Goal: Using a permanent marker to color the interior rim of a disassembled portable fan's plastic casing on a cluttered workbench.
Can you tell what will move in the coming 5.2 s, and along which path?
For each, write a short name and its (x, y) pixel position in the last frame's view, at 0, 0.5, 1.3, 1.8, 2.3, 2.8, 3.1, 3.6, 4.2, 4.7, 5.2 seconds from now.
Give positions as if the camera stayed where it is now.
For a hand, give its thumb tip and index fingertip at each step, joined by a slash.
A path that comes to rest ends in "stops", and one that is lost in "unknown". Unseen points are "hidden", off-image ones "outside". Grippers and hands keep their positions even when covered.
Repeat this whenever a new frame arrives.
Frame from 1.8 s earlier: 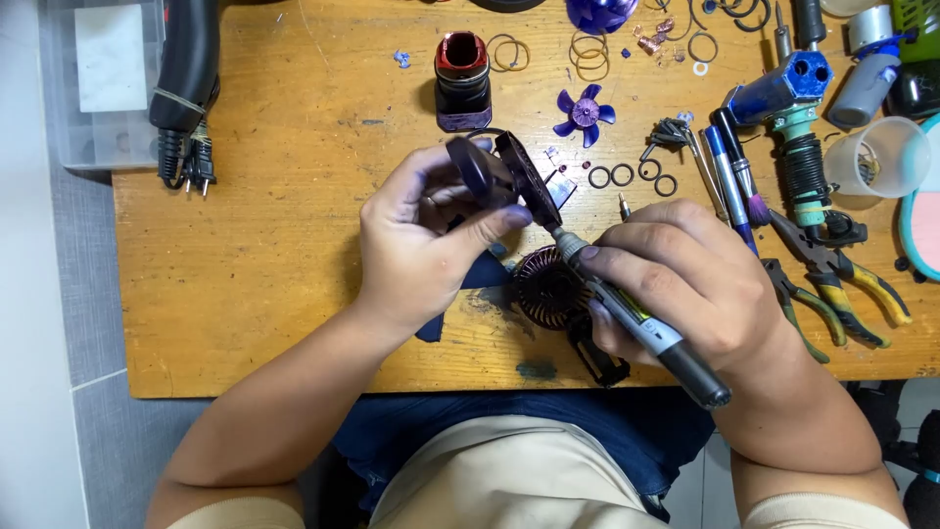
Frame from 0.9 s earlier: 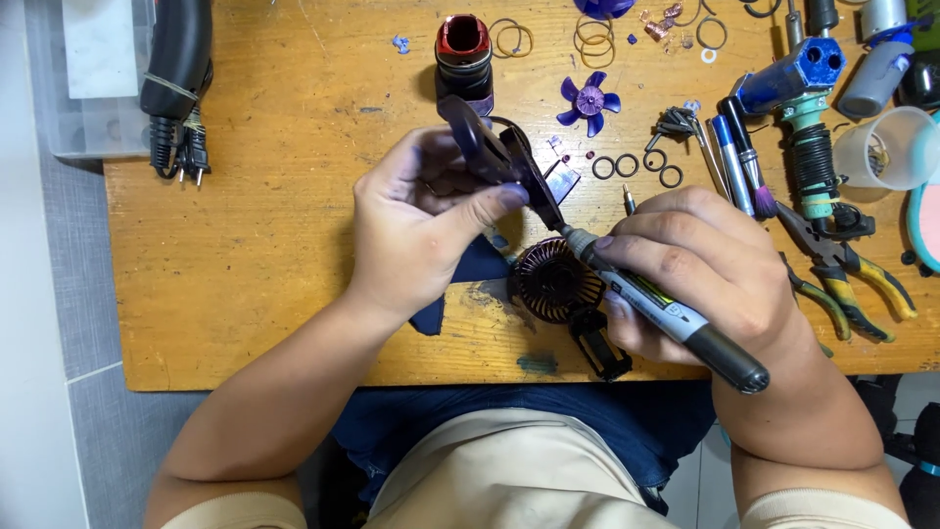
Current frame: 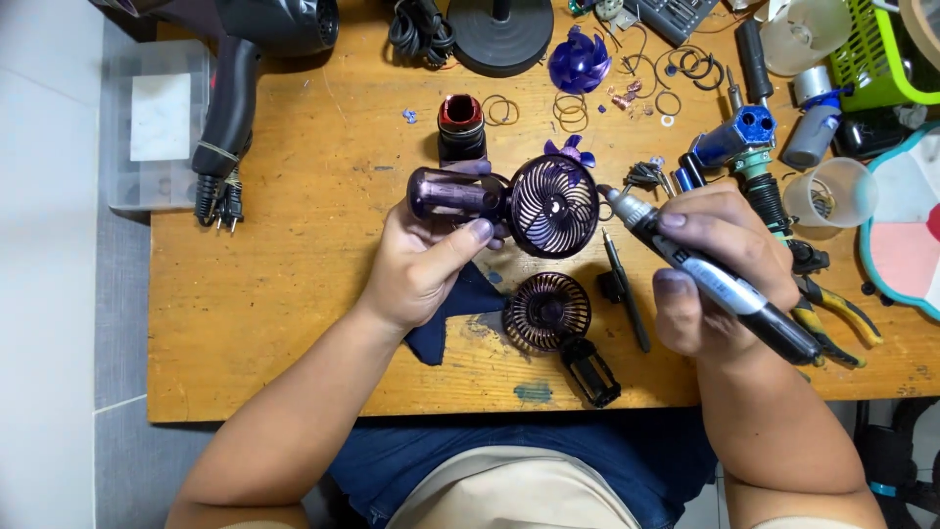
black and gray permanent marker: (708, 275) (695, 283) (682, 270) (649, 281) (646, 290) (673, 279) (669, 286) (680, 270) (646, 283) (675, 273) (639, 283)
purple fan casing with spiral grille and handle: (523, 203) (521, 206) (535, 194) (546, 197) (552, 199) (557, 205) (557, 207) (559, 204) (556, 199) stops
left hand: (483, 229)/(486, 177) (464, 215)/(484, 170) (480, 220)/(484, 190) (487, 226)/(491, 196) (492, 230)/(498, 200) (496, 240)/(501, 208) (499, 244)/(503, 212) (505, 247)/(506, 203) (515, 257)/(511, 218) (519, 257)/(519, 222) (526, 268)/(519, 233)
right hand: (670, 270)/(670, 226) (631, 273)/(640, 226) (623, 260)/(631, 217) (592, 266)/(602, 229) (580, 280)/(593, 239) (612, 261)/(624, 227) (605, 265)/(613, 238) (622, 253)/(634, 220) (588, 271)/(598, 243) (620, 258)/(633, 223) (583, 271)/(590, 244)

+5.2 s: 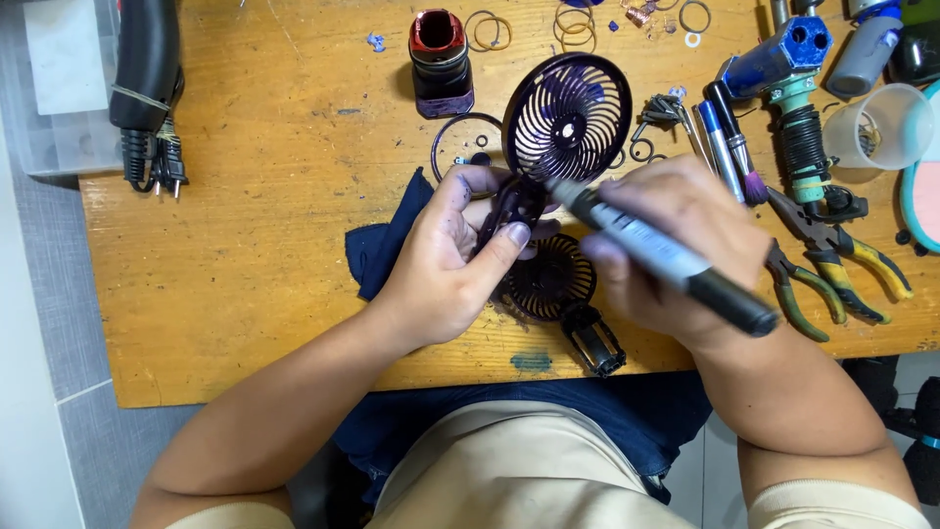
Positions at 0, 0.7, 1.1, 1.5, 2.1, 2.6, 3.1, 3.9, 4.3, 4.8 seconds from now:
black and gray permanent marker: (661, 253) (681, 249) (676, 249) (669, 259) (674, 265) (671, 247) (638, 261) (681, 258) (683, 268) (674, 263)
purple fan casing with spiral grille and handle: (554, 145) (546, 151) (548, 152) (550, 150) (549, 157) (548, 158) (549, 165) (552, 165) (553, 166) (559, 175)
left hand: (523, 231)/(514, 189) (529, 231)/(516, 196) (533, 237)/(517, 205) (531, 238)/(514, 202) (534, 239)/(518, 206) (538, 241)/(522, 207) (544, 245)/(524, 206) (544, 247)/(522, 212) (540, 250)/(516, 221) (544, 258)/(521, 226)
right hand: (593, 239)/(601, 204) (614, 229)/(627, 186) (610, 235)/(623, 189) (598, 241)/(607, 212) (606, 254)/(616, 222) (608, 233)/(618, 188) (575, 255)/(585, 210) (614, 234)/(636, 203) (620, 239)/(640, 204) (608, 233)/(631, 214)

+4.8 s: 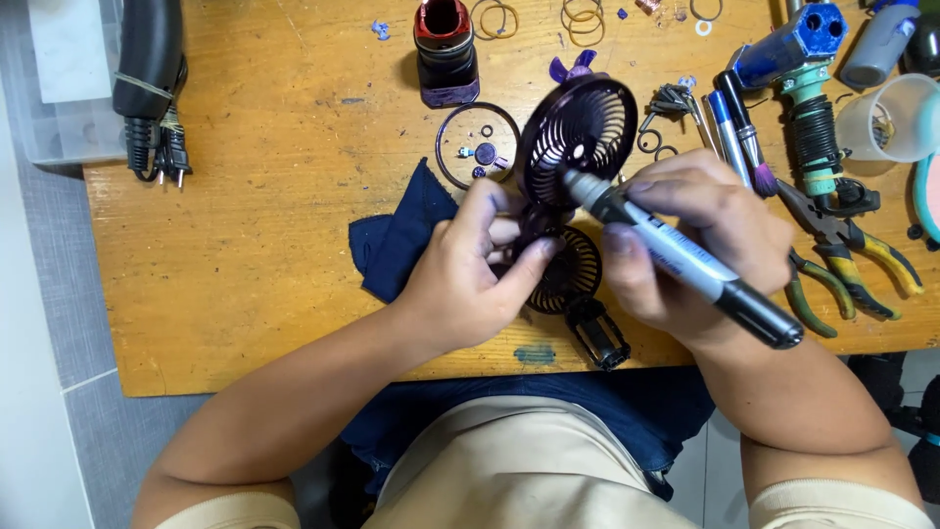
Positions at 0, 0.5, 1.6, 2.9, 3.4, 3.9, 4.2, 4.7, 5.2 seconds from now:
black and gray permanent marker: (681, 256) (659, 269) (693, 259) (729, 235) (695, 230) (727, 201) (753, 187) (744, 212) (715, 208)
purple fan casing with spiral grille and handle: (566, 166) (574, 174) (578, 183) (576, 177) (560, 168) (540, 168) (529, 146) (530, 159) (538, 165)
left hand: (549, 250)/(526, 218) (555, 257)/(530, 228) (556, 263)/(531, 235) (531, 239)/(528, 202) (513, 223)/(512, 178) (492, 214)/(499, 175) (488, 197)/(486, 156) (477, 201)/(492, 166) (485, 209)/(496, 173)
right hand: (615, 225)/(638, 205) (595, 247)/(614, 216) (630, 225)/(657, 198) (667, 197)/(703, 167) (628, 216)/(656, 168) (660, 184)/(690, 132) (678, 183)/(699, 125) (661, 197)/(676, 151) (636, 176)/(664, 147)

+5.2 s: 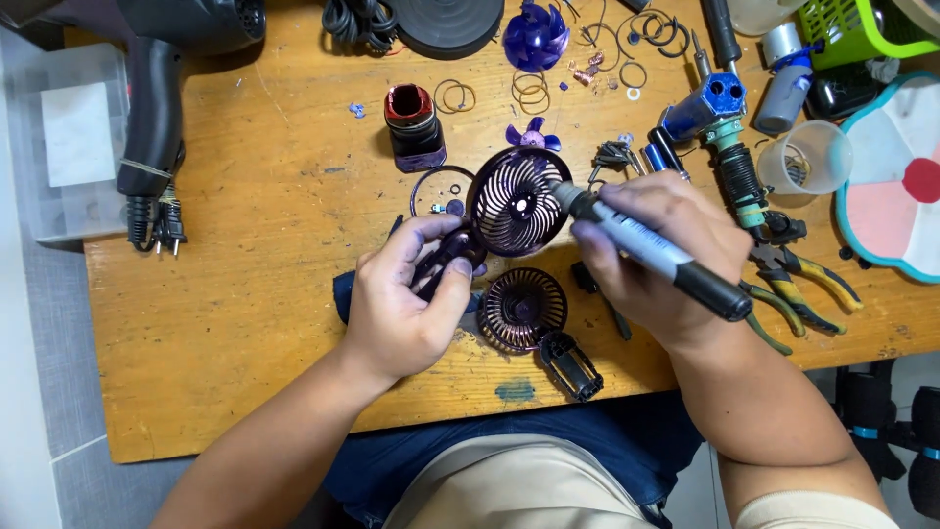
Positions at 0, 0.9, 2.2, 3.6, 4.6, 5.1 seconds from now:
black and gray permanent marker: (649, 248) (645, 254) (645, 259) (630, 270) (624, 278) (632, 293)
right hand: (580, 226)/(602, 199) (572, 248)/(601, 203) (578, 235)/(584, 218) (562, 258)/(599, 230) (563, 256)/(588, 240) (568, 247)/(585, 244)

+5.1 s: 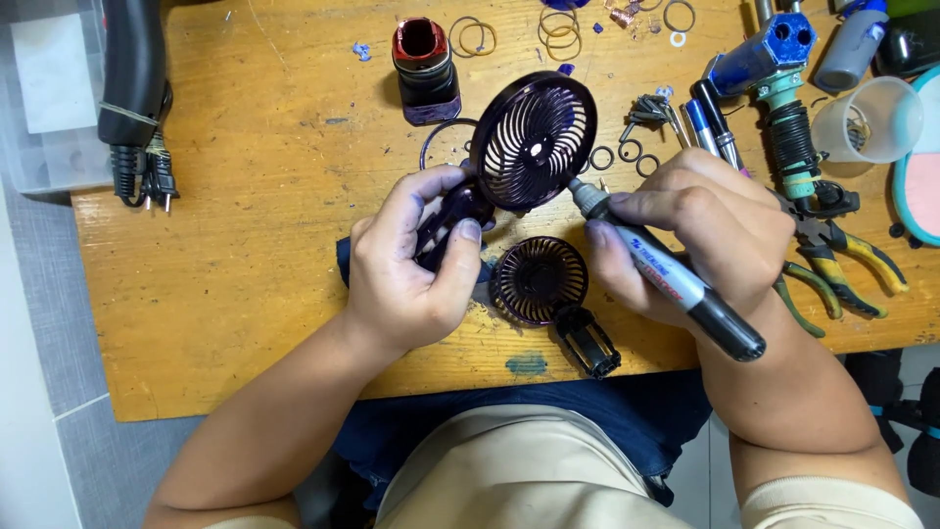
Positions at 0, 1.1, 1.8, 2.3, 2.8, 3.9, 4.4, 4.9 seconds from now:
black and gray permanent marker: (664, 269) (657, 270) (643, 246) (640, 267) (620, 199) (590, 222) (688, 185) (633, 170)
purple fan casing with spiral grille and handle: (511, 165) (519, 164) (515, 150) (513, 147) (384, 164) (383, 181) (473, 176) (317, 178)
left hand: (468, 228)/(461, 182) (476, 232)/(462, 182) (476, 222)/(459, 172) (473, 217)/(459, 164) (382, 238)/(363, 196) (385, 264)/(404, 222) (444, 261)/(450, 209) (332, 230)/(290, 202)
right hand: (594, 214)/(613, 211) (575, 249)/(617, 216) (571, 215)/(596, 183) (557, 255)/(574, 212) (573, 212)/(578, 172) (535, 293)/(557, 197) (623, 177)/(664, 143) (590, 183)/(612, 140)

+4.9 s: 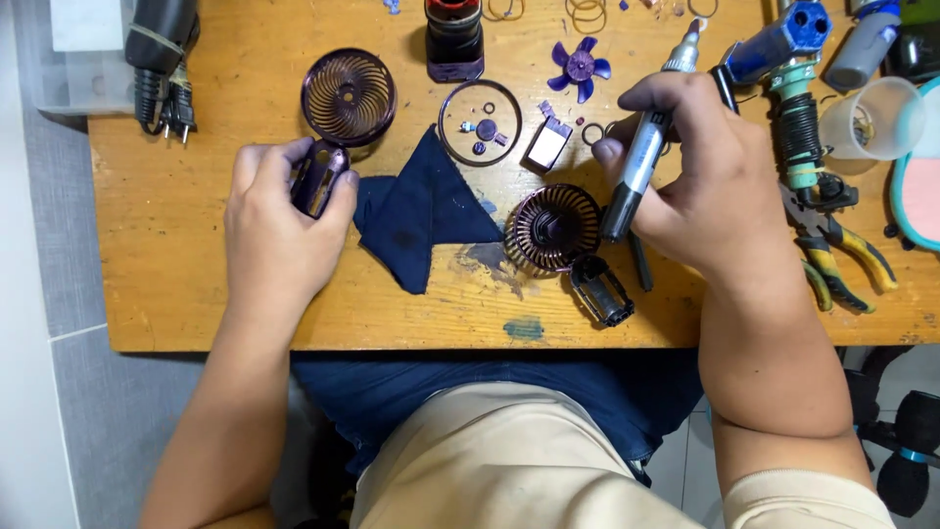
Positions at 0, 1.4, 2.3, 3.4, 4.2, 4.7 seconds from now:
black and gray permanent marker: (651, 135) (674, 115) (650, 133) (698, 173) (669, 204) (669, 212)
thin dark purple plastic ring: (479, 122) (527, 107) (543, 182) (512, 145) stops
left hand: (349, 178)/(310, 147) (478, 94)/(477, 90) (542, 257)/(552, 96) (518, 222)/(505, 64) (521, 229)/(524, 76) (515, 227)/(519, 69)
right hand: (608, 146)/(634, 104) (590, 128)/(658, 67) (585, 152)/(626, 89) (632, 181)/(630, 141) (600, 200)/(605, 162) (601, 223)/(600, 179)

